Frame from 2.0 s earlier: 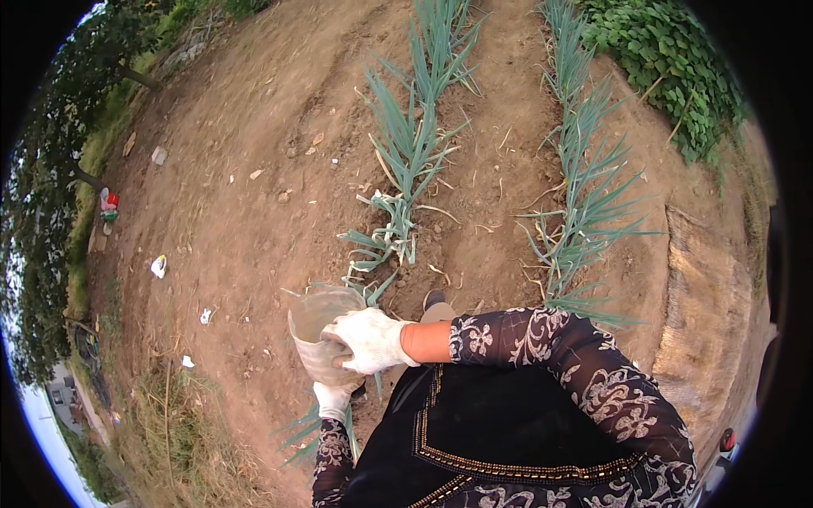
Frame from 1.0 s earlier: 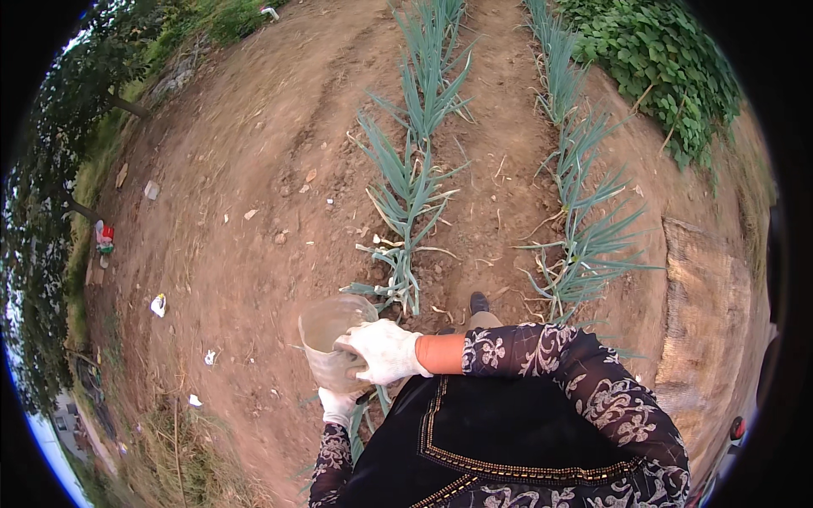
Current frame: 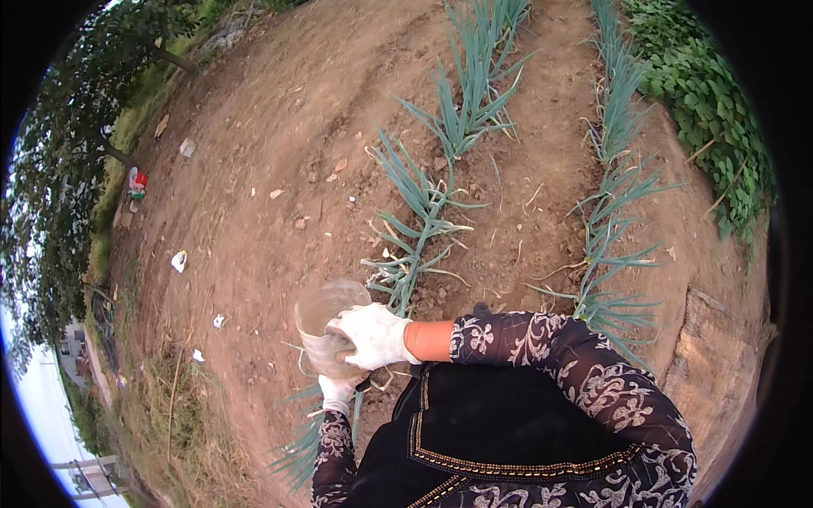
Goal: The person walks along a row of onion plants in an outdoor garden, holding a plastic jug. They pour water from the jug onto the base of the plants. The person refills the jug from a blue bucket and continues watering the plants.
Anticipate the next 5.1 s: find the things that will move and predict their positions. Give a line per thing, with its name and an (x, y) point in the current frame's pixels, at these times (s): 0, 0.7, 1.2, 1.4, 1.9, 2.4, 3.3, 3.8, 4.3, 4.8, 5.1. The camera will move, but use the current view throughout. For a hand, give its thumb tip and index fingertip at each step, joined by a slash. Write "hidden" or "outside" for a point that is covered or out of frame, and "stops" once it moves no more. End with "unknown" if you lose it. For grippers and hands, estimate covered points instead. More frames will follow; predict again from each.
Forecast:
translucent plastic jug: (333, 330) (348, 314) (362, 270) (360, 272) (369, 274) (392, 216) (415, 149) (426, 120) (436, 111) (433, 119) (432, 119)
left hand: (332, 358)/(344, 344) (358, 349)/(359, 338) (391, 323)/(375, 308) (384, 320)/(371, 303) (372, 315)/(375, 303) (401, 263)/(393, 251) (428, 205)/(414, 196) (450, 181)/(427, 170) (447, 156)/(434, 161) (411, 172)/(426, 170) (414, 169)/(422, 169)
right hand: (347, 356)/(336, 331) (367, 333)/(355, 304) (370, 280)/(367, 253) (374, 286)/(367, 259) (391, 291)/(380, 264) (418, 213)/(404, 190) (440, 128)/(426, 116) (455, 94)/(438, 87) (463, 83)/(447, 78) stops

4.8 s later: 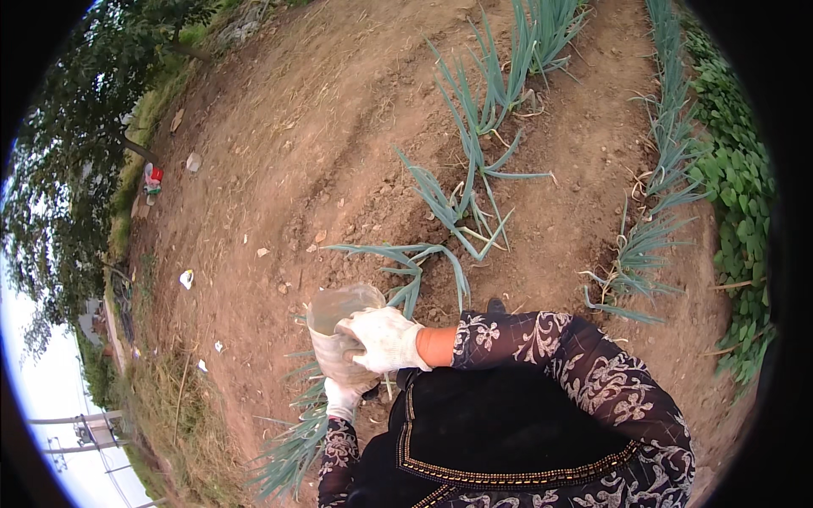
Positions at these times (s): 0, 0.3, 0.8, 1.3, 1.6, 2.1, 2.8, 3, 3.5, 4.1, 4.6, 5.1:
translucent plastic jug: (346, 334) (343, 335) (348, 315) (353, 298) (355, 308) (356, 307) (366, 267) (373, 249) (400, 223) (404, 224) (400, 229) (391, 220)
left hand: (332, 361)/(352, 348) (334, 360)/(349, 346) (349, 346)/(356, 333) (351, 331)/(360, 316) (370, 345)/(357, 325) (372, 341)/(363, 319) (381, 312)/(372, 288) (402, 314)/(378, 283) (382, 273)/(395, 266) (392, 274)/(400, 267) (385, 280)/(394, 271) (382, 262)/(393, 254)
right hand: (355, 356)/(347, 330) (355, 356)/(346, 331) (360, 335)/(353, 308) (366, 322)/(360, 293) (370, 338)/(363, 311) (369, 336)/(363, 310) (382, 290)/(374, 262) (401, 265)/(391, 236) (440, 207)/(425, 184) (442, 206)/(426, 187) (428, 215)/(415, 195) (422, 220)/(409, 198)

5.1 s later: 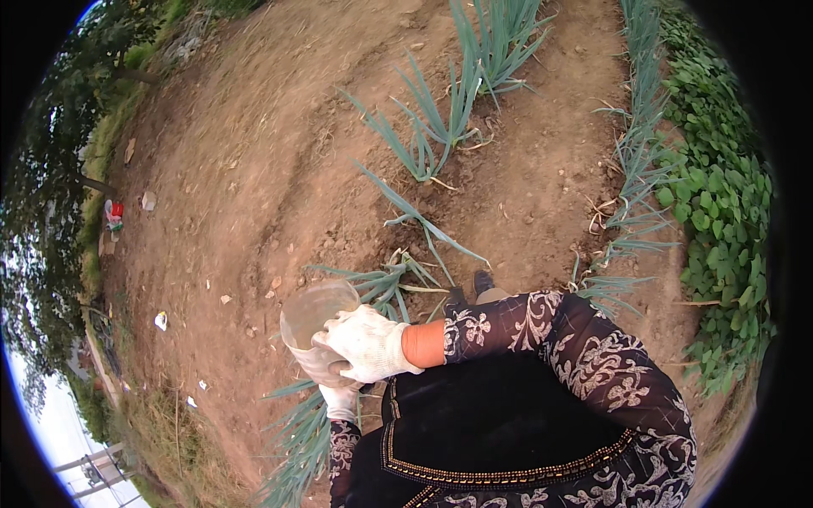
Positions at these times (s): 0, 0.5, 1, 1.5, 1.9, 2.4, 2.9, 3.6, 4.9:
translucent plastic jug: (323, 334) (334, 303) (352, 251) (363, 236) (367, 233) (374, 220) (382, 190) (385, 180) (433, 101)
left hand: (325, 357)/(335, 342) (332, 334)/(344, 319) (348, 288)/(357, 276) (361, 273)/(362, 264) (372, 277)/(370, 269) (382, 268)/(375, 261) (406, 246)/(386, 233) (422, 243)/(386, 225) unknown
right hand: (341, 367)/(329, 341) (351, 326)/(339, 299) (377, 252)/(359, 227) (393, 226)/(372, 204) (396, 215)/(378, 197) (404, 205)/(387, 185) (411, 170)/(395, 151) (423, 171)/(405, 151) (455, 119)/(436, 102)

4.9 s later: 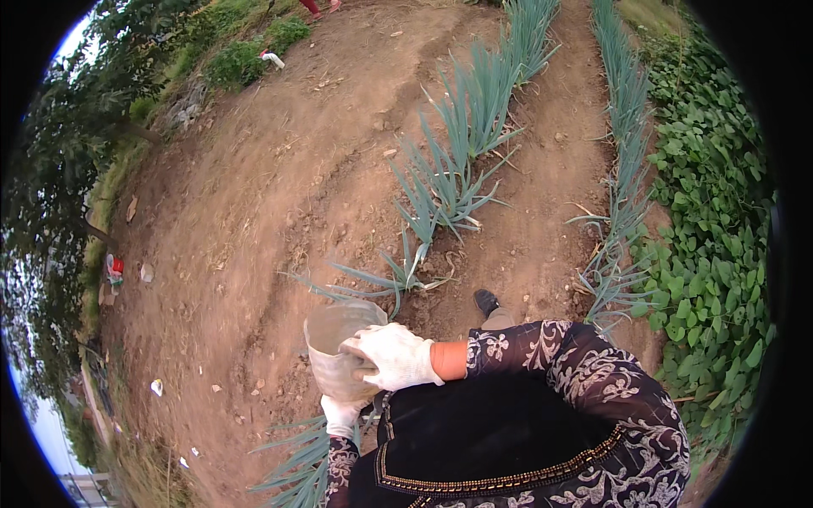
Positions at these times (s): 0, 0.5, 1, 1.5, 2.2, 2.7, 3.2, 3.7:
translucent plastic jug: (344, 352) (380, 273) (400, 244) (400, 234) (406, 234) (390, 276) (392, 264) (399, 258)
right hand: (361, 375)/(348, 349) (395, 294)/(381, 271) (410, 256)/(399, 237) (414, 254)/(401, 235) (426, 257)/(415, 241) (415, 268)/(408, 261) (415, 260)/(411, 254) (417, 246)/(417, 244)

